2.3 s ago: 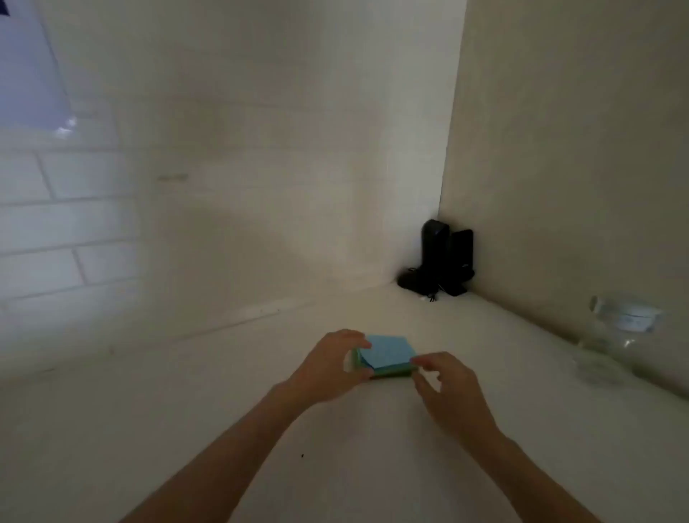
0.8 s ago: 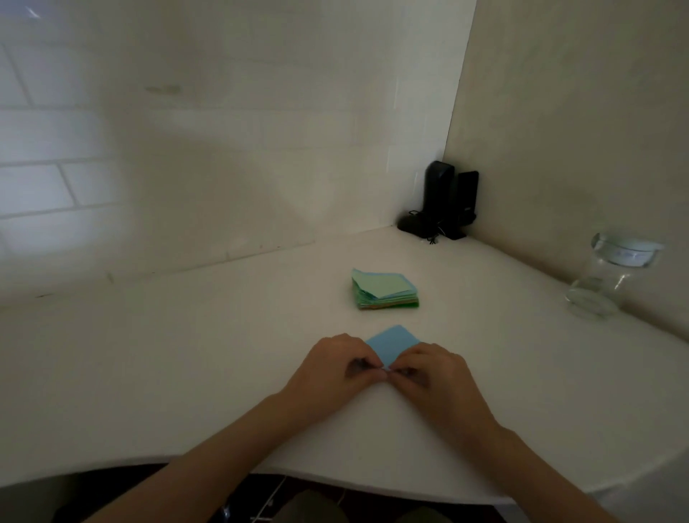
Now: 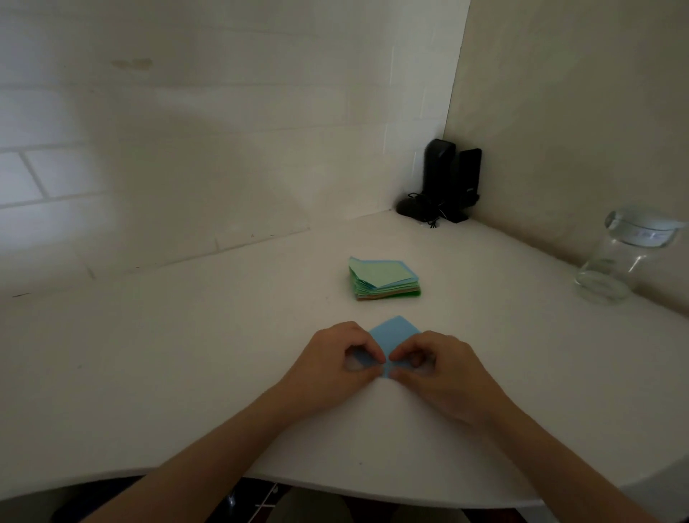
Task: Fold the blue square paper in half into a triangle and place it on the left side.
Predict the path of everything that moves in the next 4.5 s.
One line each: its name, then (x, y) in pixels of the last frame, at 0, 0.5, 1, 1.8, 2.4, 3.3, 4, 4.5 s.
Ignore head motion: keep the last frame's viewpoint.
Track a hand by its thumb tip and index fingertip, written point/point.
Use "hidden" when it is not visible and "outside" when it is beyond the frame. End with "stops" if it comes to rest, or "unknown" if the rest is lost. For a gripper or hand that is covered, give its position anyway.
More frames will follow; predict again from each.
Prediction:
blue square paper: (392, 339) (391, 349) (403, 353) (407, 356) (389, 363) (385, 365) (367, 358) (369, 348)
left hand: (380, 366)/(383, 356) (363, 383)/(383, 357) (390, 368)/(391, 360) (367, 364)/(399, 369) (374, 373)/(369, 370) (355, 357)/(362, 347) (365, 366)/(357, 331) (366, 356)/(359, 327)
right hand: (390, 373)/(394, 359) (392, 366)/(395, 370) (416, 382)/(413, 383) (423, 350)/(409, 334) (402, 364)/(405, 363) (407, 372)/(418, 365) (390, 363)/(395, 362) (405, 371)/(399, 367)

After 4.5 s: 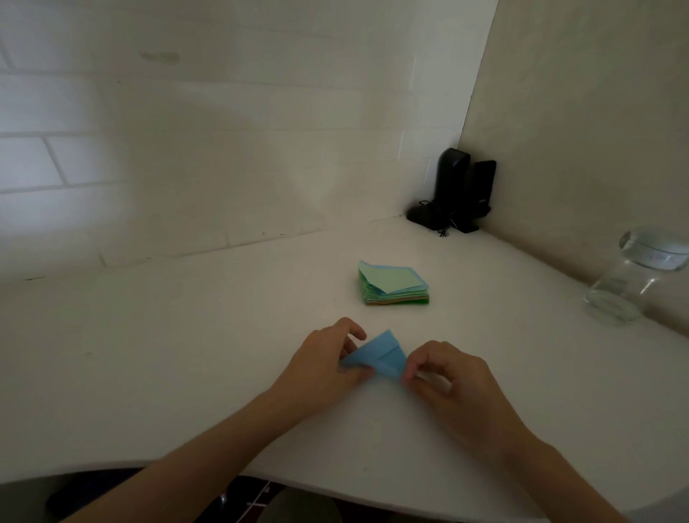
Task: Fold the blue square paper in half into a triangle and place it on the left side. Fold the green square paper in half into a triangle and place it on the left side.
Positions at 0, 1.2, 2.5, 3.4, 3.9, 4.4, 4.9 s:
blue square paper: (379, 355) (264, 287) stops
green square paper: (391, 278) (381, 277) (392, 353) (388, 353) (391, 353) (395, 364) (397, 359)
left hand: (373, 362)/(367, 332) (243, 277)/(239, 296) (386, 382)/(375, 374) (365, 368)/(374, 353) (373, 379)/(383, 367) (385, 387)/(397, 368) (389, 362)/(376, 341)
right hand: (412, 380)/(407, 375) (380, 292)/(385, 276) (379, 380)/(385, 380) (393, 371)/(393, 363) (387, 363)/(391, 364) (395, 367)/(396, 372) (401, 373)/(411, 382)

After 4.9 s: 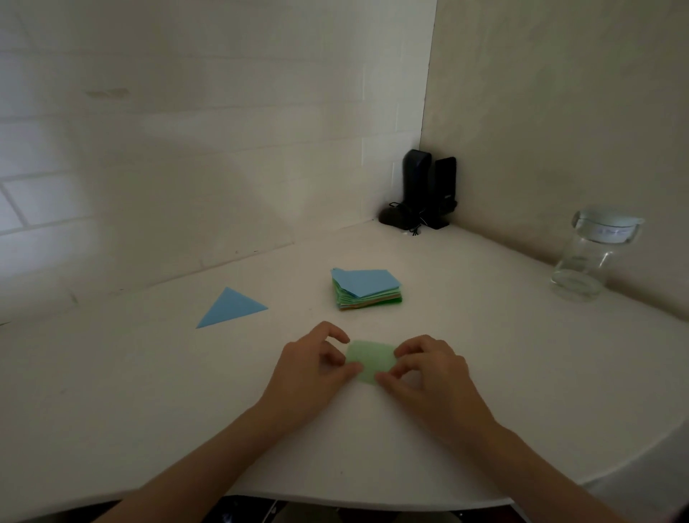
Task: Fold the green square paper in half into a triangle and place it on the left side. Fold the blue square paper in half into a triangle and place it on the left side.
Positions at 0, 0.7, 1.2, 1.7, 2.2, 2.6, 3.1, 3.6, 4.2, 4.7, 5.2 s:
green square paper: (371, 359) (375, 368) (358, 365) (356, 363) (354, 366) (357, 350) (241, 294) (263, 305) stops
blue square paper: (365, 281) (365, 281) (365, 281) (365, 281) (365, 281) (365, 281) (365, 281) (359, 278) (358, 350) (357, 363) (356, 363)
left hand: (363, 363)/(348, 344) (364, 361)/(372, 360) (347, 371)/(343, 371) (349, 357)/(330, 352) (344, 362)/(343, 339) (345, 350)/(338, 364) (217, 285)/(219, 291) (240, 297)/(241, 301) (332, 348)/(337, 343) (343, 380)/(336, 381) (337, 385)/(344, 373)
right hand: (375, 373)/(386, 380) (397, 368)/(379, 353) (370, 365)/(371, 364) (362, 362)/(379, 358) (360, 374)/(374, 370) (369, 361)/(386, 352) (342, 290)/(351, 273) (346, 292)/(352, 293) (353, 383)/(366, 373) (355, 377)/(363, 379) (358, 377)/(367, 378)

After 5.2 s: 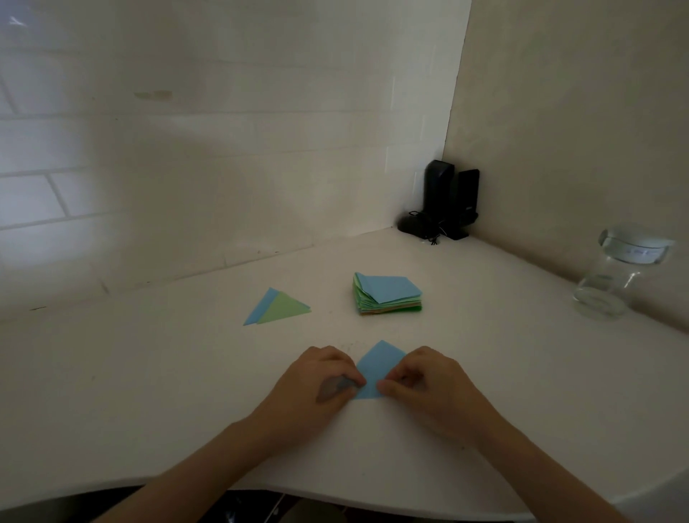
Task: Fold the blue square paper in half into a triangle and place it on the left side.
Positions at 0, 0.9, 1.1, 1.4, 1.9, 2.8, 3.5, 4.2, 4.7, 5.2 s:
blue square paper: (377, 368) (385, 366) (386, 366) (389, 367) (391, 372) (379, 375) (376, 376) (366, 352) (282, 294) (268, 290)
left hand: (357, 388)/(365, 377) (372, 368)/(373, 363) (380, 366)/(373, 345) (378, 370)/(371, 344) (403, 382)/(386, 376) (370, 370)/(355, 365) (385, 378)/(371, 340) (359, 357)/(353, 366) (268, 293)/(270, 305) (275, 299)/(256, 297)
right hand: (379, 382)/(388, 383) (390, 388)/(393, 390) (389, 374)/(398, 380) (390, 383)/(407, 360) (401, 363)/(390, 350) (384, 381)/(400, 367) (383, 387)/(396, 383) (374, 355)/(381, 371) (393, 313)/(400, 324) (375, 300)/(374, 292)

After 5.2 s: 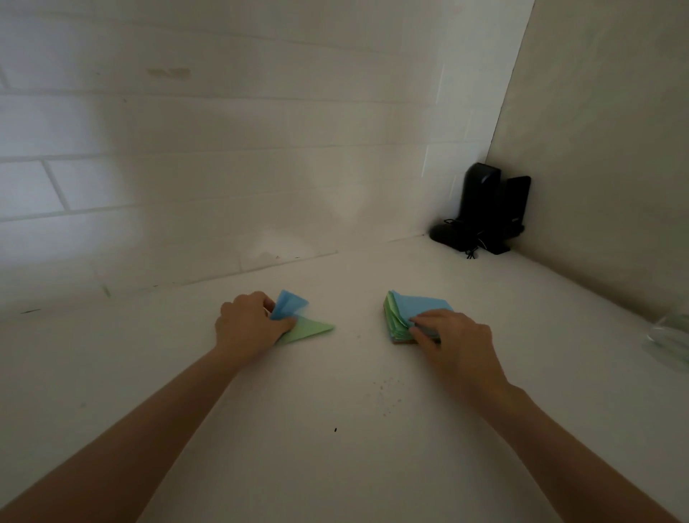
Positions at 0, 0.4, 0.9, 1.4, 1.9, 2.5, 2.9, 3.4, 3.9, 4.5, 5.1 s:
blue square paper: (287, 305) (282, 299) (303, 319) (290, 334) stops
blue square paper: (420, 307) (421, 306) (422, 304) (441, 334) (437, 414) (436, 408) (436, 411) (434, 411) (440, 420) (452, 429) (449, 425)
left hand: (295, 316)/(274, 312) (270, 294)/(267, 291) (293, 315)/(280, 305) (389, 348)/(390, 323) (427, 458)/(415, 444) (432, 457)/(424, 436) (418, 455)/(428, 423) (418, 462)/(424, 422) (421, 437)/(421, 434) (433, 437)/(423, 423) (412, 431)/(417, 418)
right hand: (412, 328)/(409, 317) (420, 329)/(417, 330) (420, 326)/(422, 327) (452, 354)/(455, 355) (441, 456)/(443, 453) (430, 450)/(436, 431) (427, 446)/(442, 449) (418, 446)/(436, 448) (439, 448)/(451, 460) (463, 454)/(481, 472) (458, 453)/(467, 431)

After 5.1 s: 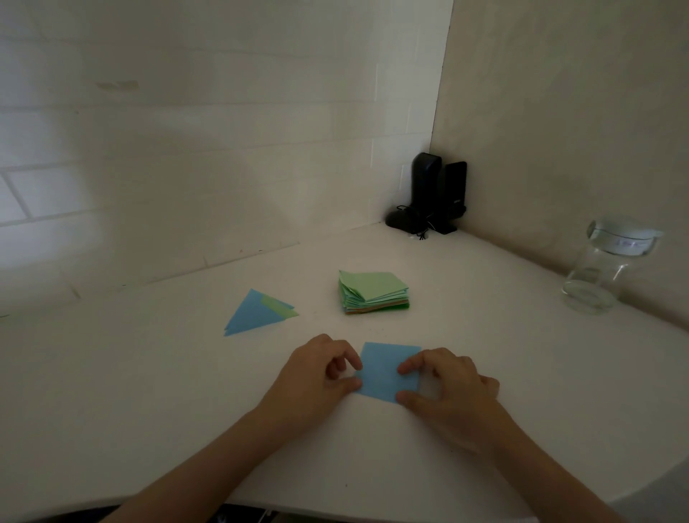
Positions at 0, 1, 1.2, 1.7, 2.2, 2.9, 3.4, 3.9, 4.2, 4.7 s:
green square paper: (279, 307) (279, 307) (279, 307) (279, 307) (279, 307) (279, 307) (274, 323) (291, 279) (274, 280) (265, 275)
blue square paper: (252, 313) (252, 313) (252, 313) (252, 313) (252, 313) (252, 313) (254, 307) (265, 280) (246, 278) (256, 290)
blue square paper: (388, 371) (361, 373) (361, 375) (361, 373) (366, 357) (243, 287) (249, 293) (254, 297) (249, 298) (260, 303)
left hand: (358, 380)/(361, 368) (346, 372)/(336, 374) (354, 372)/(327, 373) (326, 375)/(343, 359) (352, 368)/(349, 356) (223, 290)/(222, 308) (234, 297)/(224, 304) (258, 269)/(254, 277) (243, 275)/(238, 276) (248, 287)/(234, 280)
right hand: (394, 391)/(400, 373) (376, 375)/(383, 383) (376, 380)/(396, 388) (374, 386)/(394, 372) (378, 383)/(390, 372) (265, 313)/(280, 294) (267, 303)/(279, 306) (276, 279)/(295, 285) (270, 277)/(271, 279) (270, 269)/(273, 260)

